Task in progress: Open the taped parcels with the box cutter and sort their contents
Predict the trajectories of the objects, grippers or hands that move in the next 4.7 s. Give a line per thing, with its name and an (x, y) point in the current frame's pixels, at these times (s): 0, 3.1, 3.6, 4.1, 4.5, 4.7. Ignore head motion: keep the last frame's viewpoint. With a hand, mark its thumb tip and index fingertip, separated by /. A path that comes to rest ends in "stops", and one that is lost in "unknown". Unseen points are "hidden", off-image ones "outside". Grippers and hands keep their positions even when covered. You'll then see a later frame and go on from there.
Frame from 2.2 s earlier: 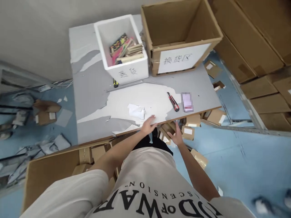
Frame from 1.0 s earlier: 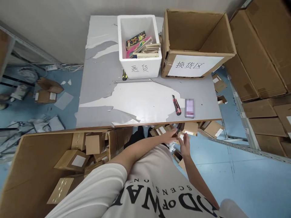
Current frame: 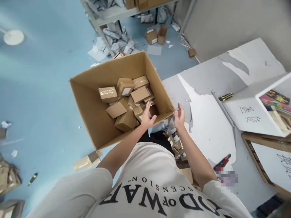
small taped cardboard parcel: hidden (219, 137) (229, 142) (225, 141) (229, 142) (232, 140)
left hand: (156, 117)/(150, 104) (214, 126)/(217, 122) (229, 132)/(227, 131) (219, 136)/(219, 129) (233, 142)/(236, 130) (232, 139)/(236, 129)

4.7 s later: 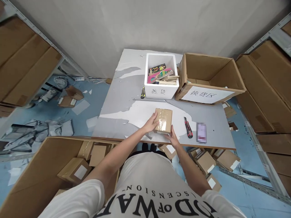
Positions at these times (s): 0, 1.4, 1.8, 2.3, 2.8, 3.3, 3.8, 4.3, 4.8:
small taped cardboard parcel: (163, 121) (157, 123) (158, 123) (159, 124) (159, 124) (159, 123) (159, 123) (159, 124) (158, 121)
left hand: (160, 122)/(158, 112) (146, 132)/(146, 125) (145, 124)/(146, 123) (147, 121)/(147, 124) (149, 131)/(148, 126) (146, 123)/(147, 123) (147, 123)/(147, 125) (146, 131)/(145, 126) (145, 127)/(145, 124)

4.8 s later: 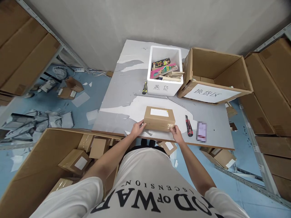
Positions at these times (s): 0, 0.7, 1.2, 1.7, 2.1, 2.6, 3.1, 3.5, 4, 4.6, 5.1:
red and black box cutter: (189, 126) (189, 126) (189, 126) (189, 126) (189, 126) (189, 126) (189, 126) (189, 126) (189, 126) (187, 109) (156, 118)
left hand: (146, 124)/(146, 121) (146, 118)/(145, 120) unknown
right hand: (171, 128)/(171, 127) (171, 123)/(171, 127) (169, 131)/(170, 124) (174, 124)/(173, 123) (172, 122)/(171, 126) (172, 131)/(172, 125) (168, 131)/(170, 125) (171, 119)/(172, 122) (177, 121)/(177, 122) (184, 116)/(185, 113) (161, 119)/(151, 116)

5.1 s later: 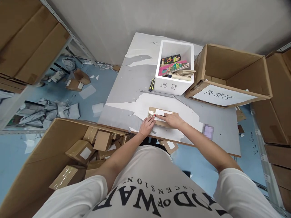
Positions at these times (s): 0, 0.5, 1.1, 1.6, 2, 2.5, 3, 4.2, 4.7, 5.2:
red and black box cutter: (162, 117) (188, 124) (193, 124) (183, 126) (185, 129) (184, 141) (187, 131) (177, 103) (177, 133) (178, 129)
left hand: (153, 125)/(156, 122) (153, 124)/(156, 122) (159, 126)/(159, 116) (160, 127)/(162, 111) (161, 127)/(162, 111) (161, 127)/(162, 111) (157, 111)/(157, 104) (155, 128)/(153, 127) (160, 104)/(160, 99) (159, 102)/(159, 101)
right hand: (167, 118)/(157, 115) (196, 127)/(184, 120) (195, 130)/(195, 122) (184, 132)/(185, 124) (186, 134)/(185, 126) (185, 143)/(185, 135) (186, 133)/(185, 130) (176, 104)/(176, 104) (177, 133)/(176, 132) (179, 129)/(177, 128)

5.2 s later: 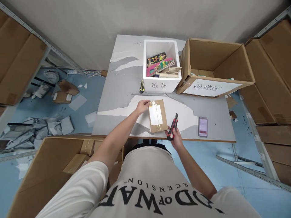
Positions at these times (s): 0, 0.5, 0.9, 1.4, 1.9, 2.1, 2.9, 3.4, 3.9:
red and black box cutter: (173, 127) (174, 106) (175, 107) (177, 121) (179, 125) (179, 128) (178, 121) (179, 124) (179, 126)
left hand: (151, 103)/(150, 102) (143, 118)/(143, 118) (143, 119)/(141, 117) (155, 123)/(152, 105) (155, 124)/(152, 107) (154, 124)/(152, 107) (155, 130)/(155, 119) (156, 132)/(155, 120) (155, 134)/(155, 120)
right hand: (174, 127)/(173, 126) (174, 105)/(174, 107) (175, 107)/(175, 108) (178, 124)/(180, 117) (178, 127)/(177, 120) (179, 129)/(177, 123) (178, 128)/(180, 122) (162, 117)/(162, 108) (164, 101)/(167, 100)

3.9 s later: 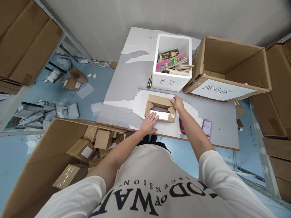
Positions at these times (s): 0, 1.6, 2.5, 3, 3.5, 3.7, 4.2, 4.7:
small taped cardboard parcel: (160, 109) (162, 110) (160, 112) (160, 110) (160, 111) (161, 114) (151, 111) (151, 111)
pink booklet: hidden (160, 112) (160, 112) (156, 113) (158, 111) (160, 110) (166, 116) (163, 119)
translucent white foam sleeve: hidden hidden (158, 112) (155, 112) (157, 109) (158, 108) (167, 115) (162, 122)
left hand: (157, 130)/(159, 116) (158, 117)/(153, 115) (153, 123)/(147, 102) (154, 123)/(146, 103) (153, 122)/(147, 103) (153, 122)/(147, 103) (161, 116)/(158, 106) (157, 122)/(157, 114)
right hand: (170, 99)/(173, 98) (166, 116)/(169, 115) (170, 117)/(172, 107) (156, 113)/(163, 107) unknown

